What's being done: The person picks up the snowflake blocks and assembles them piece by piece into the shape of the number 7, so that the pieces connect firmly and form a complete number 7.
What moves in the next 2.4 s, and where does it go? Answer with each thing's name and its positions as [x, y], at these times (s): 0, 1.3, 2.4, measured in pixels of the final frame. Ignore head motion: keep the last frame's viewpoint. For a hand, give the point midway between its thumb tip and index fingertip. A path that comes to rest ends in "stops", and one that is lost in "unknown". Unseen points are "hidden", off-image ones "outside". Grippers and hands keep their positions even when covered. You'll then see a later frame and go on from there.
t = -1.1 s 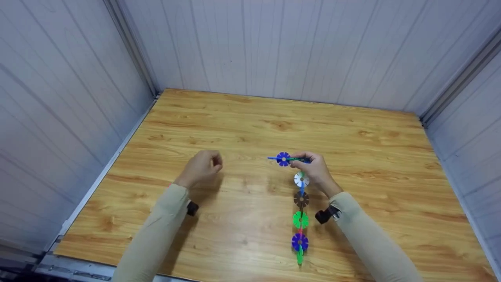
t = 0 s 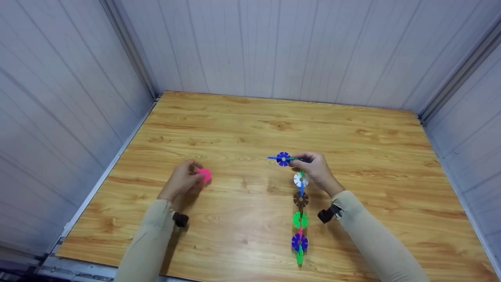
pink snowflake block: [204, 175] [261, 157] [263, 152]
left hand: [202, 171] [259, 153] [261, 149]

